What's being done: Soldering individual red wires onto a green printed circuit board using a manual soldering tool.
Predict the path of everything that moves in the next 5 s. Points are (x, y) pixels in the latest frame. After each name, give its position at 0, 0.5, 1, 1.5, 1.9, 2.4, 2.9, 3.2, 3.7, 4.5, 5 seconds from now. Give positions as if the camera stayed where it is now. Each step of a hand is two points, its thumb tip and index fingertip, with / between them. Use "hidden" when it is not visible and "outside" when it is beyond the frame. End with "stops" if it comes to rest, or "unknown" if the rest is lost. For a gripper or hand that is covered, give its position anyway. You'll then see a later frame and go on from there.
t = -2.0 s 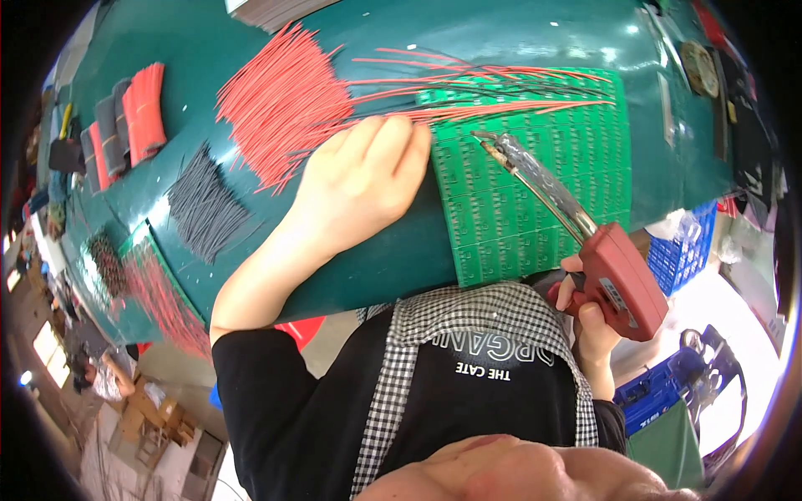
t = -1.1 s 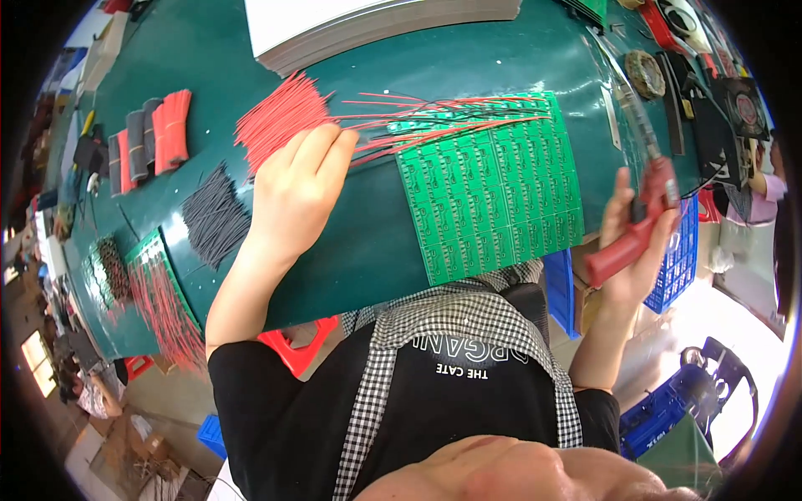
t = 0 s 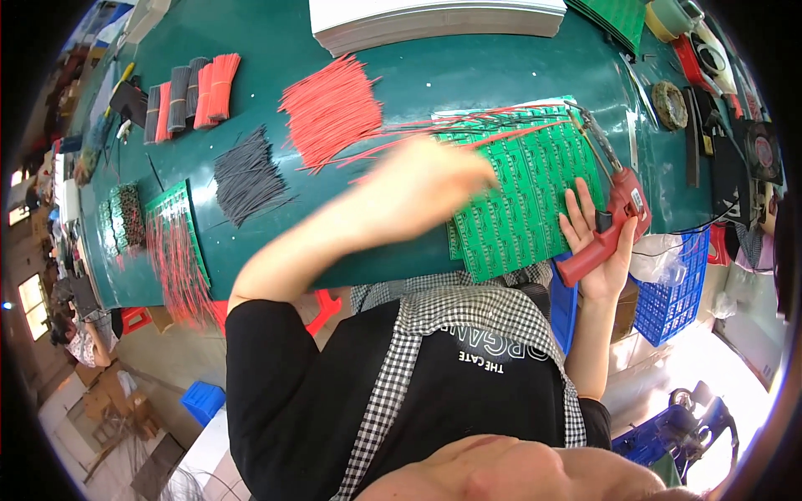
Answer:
red soldering gun: hidden (621, 198) (621, 198) (620, 197) (623, 198) (630, 197) (567, 243) (555, 238) (566, 240) (551, 253) (552, 241)
small bunch of black wires: (413, 96) (374, 93) (354, 131) (341, 158) (363, 158) (392, 159) (339, 175) stops
left hand: (466, 171)/(477, 161) (380, 112)/(389, 103) (399, 149)/(401, 138) (389, 148)/(393, 135) (390, 153)/(397, 138) (381, 169)/(392, 153) (415, 182)/(429, 162) (414, 186)/(433, 163) (412, 186)/(433, 164) (413, 184)/(431, 163) (414, 181)/(425, 163)

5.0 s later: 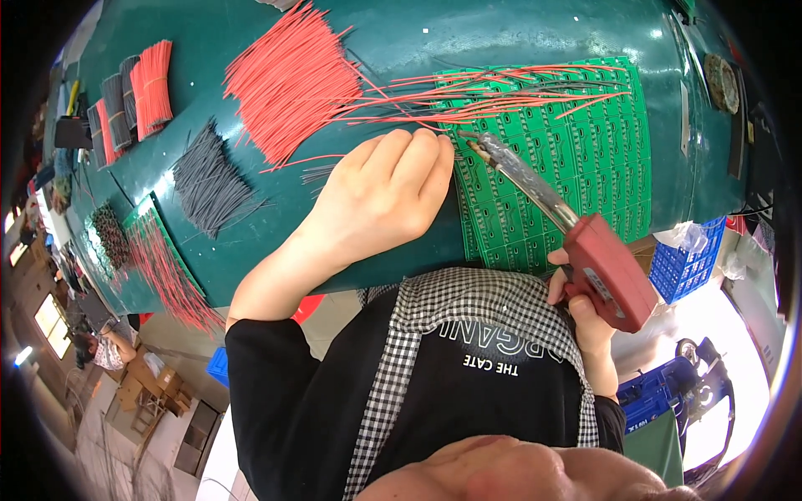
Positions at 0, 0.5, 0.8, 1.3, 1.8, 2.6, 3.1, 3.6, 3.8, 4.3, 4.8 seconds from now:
red soldering gun: (586, 240) (607, 240) (607, 240) (595, 234) (583, 237) (608, 239) (599, 238) (599, 247) (615, 245) (613, 236) (599, 238)
small bunch of black wires: (320, 175) (317, 169) (315, 159) (336, 146) (334, 147) (362, 131) (359, 139) (359, 138) (360, 136) (373, 140) (372, 140)
left hand: (416, 164)/(430, 142) (415, 159)/(429, 141) (424, 161)/(436, 142) (433, 155)/(461, 130) (433, 156)/(458, 132) (453, 149)/(480, 123) (451, 152)/(480, 125) (453, 152)/(482, 124) (457, 147)/(475, 128) (473, 146)/(500, 118) (475, 146)/(501, 120)
right hand: (548, 301)/(573, 227) (589, 302)/(584, 236) (589, 301)/(584, 236) (581, 291)/(584, 230) (544, 289)/(574, 232) (587, 294)/(592, 230) (562, 298)/(587, 225) (558, 288)/(587, 230) (587, 297)/(605, 229) (599, 285)/(598, 230) (555, 287)/(595, 227)

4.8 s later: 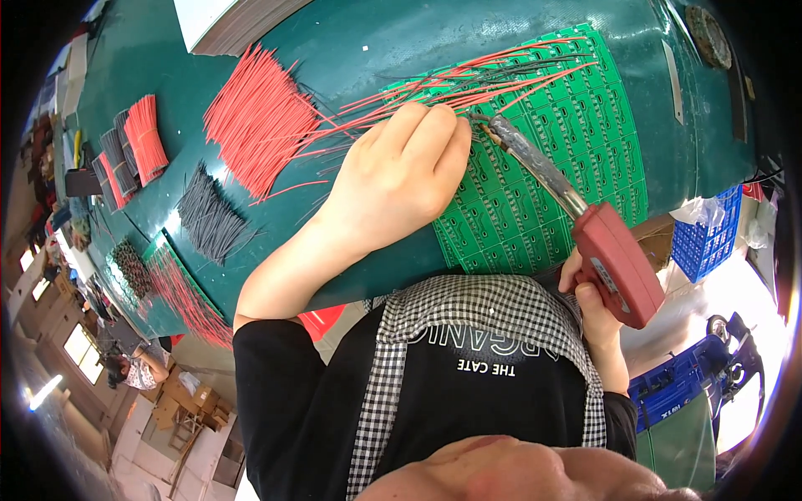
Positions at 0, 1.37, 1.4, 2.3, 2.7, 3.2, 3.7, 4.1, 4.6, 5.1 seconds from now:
red soldering gun: (595, 229) (619, 217) (618, 217) (623, 218) (638, 211) (637, 218) (615, 226) (611, 226) (648, 217) (636, 220)
left hand: (438, 153)/(458, 122) (454, 140)/(479, 106) (454, 140)/(479, 107) (467, 135)/(484, 106) (495, 146)/(518, 116) (476, 133)/(499, 104) (476, 127)/(501, 96) (481, 126)/(498, 94) (496, 120)/(517, 91) (494, 125)/(522, 92)
right hand: (551, 287)/(590, 218) (593, 283)/(603, 203) (589, 282)/(601, 207) (599, 275)/(613, 203) (621, 270)/(627, 204) (617, 276)/(627, 202) (585, 267)/(597, 230) (585, 267)/(597, 230) (642, 272)/(627, 207) (603, 275)/(623, 208)

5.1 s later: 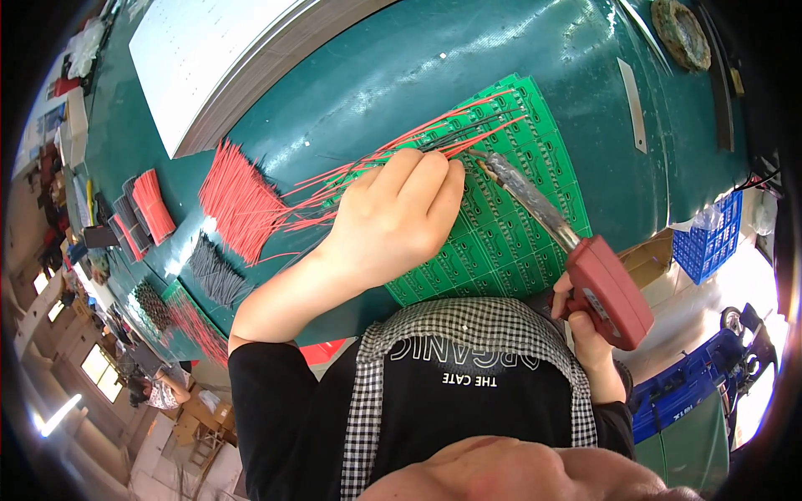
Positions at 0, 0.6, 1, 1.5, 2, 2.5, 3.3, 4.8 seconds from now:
red soldering gun: (589, 261) (576, 268) (606, 264) (598, 262) (590, 261) (626, 255) (628, 251) (664, 260)
left hand: (427, 196)/(449, 162) (426, 194)/(448, 162) (434, 192)/(457, 159) (449, 177)/(471, 148) (449, 178)/(470, 148) (459, 171)/(480, 144) (468, 168)/(491, 138) (450, 162)/(457, 143)
right hand: (552, 316)/(576, 248) (548, 311)/(577, 255) (580, 324)/(589, 242) (557, 300)/(586, 247) (555, 299)/(577, 259) (605, 314)/(606, 244) (600, 312)/(613, 240) (636, 311)/(645, 254)

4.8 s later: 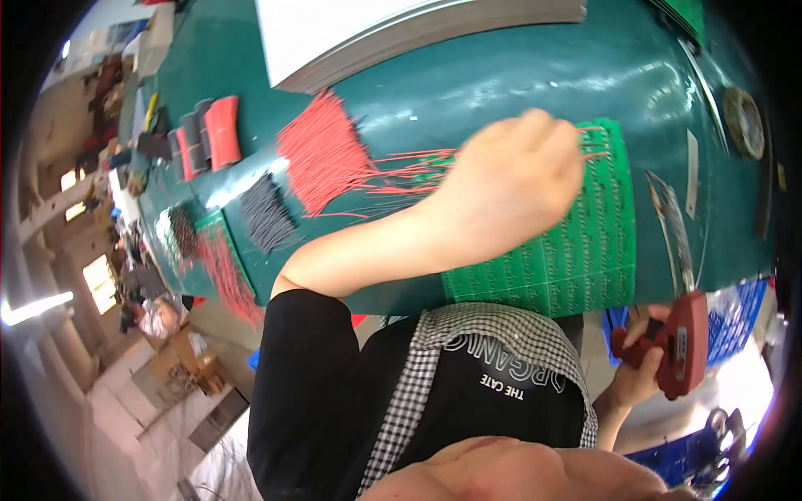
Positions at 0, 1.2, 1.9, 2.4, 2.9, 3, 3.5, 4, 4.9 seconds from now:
red soldering gun: (687, 313) (674, 347) (669, 350) (668, 351) (669, 348) (667, 351) (668, 351) (634, 318) (586, 331)
small bunch of red wires: hidden (254, 154) (309, 156) (278, 139) (289, 178) (288, 175) (300, 221) (480, 341) (376, 223)
left hand: (532, 173)/(543, 158) (263, 154)/(273, 140) (309, 160)/(311, 144) (271, 150)/(270, 137) (283, 161)/(289, 155) (287, 159)/(293, 155) (299, 217)/(305, 203) (482, 349)/(497, 349) (406, 224)/(413, 209)
right hand: (654, 352)/(671, 306) (637, 381)/(656, 340) (632, 382)/(651, 342) (630, 381)/(650, 341) (632, 379)/(650, 341) (630, 381)/(649, 342) (628, 380)/(650, 345) (595, 331)/(637, 307) (539, 372)/(583, 305)

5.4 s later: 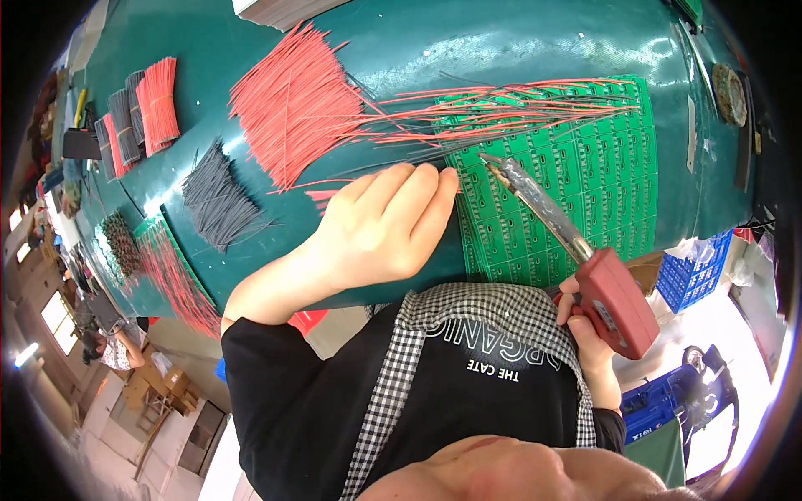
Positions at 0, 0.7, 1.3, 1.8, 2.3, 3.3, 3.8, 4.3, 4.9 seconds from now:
red soldering gun: (600, 273) (585, 283) (585, 284) (600, 283) (592, 280) (606, 274) (596, 273) (597, 274) (617, 271)
small bunch of red wires: (328, 198) (342, 208) (338, 211) (340, 196) (353, 206) (362, 195) stops
left hand: (425, 194)/(444, 172) (436, 198)/(453, 177) (436, 195)/(455, 175) (445, 194)/(456, 176) (450, 194)/(469, 169) (461, 193)/(490, 167) stops
right hand: (556, 324)/(581, 252) (546, 314)/(559, 286) (543, 328)/(575, 269) (563, 331)/(583, 258) (550, 310)/(563, 285) (575, 326)/(596, 249) (555, 305)/(570, 277) (557, 308)/(576, 272) (597, 322)/(598, 258)

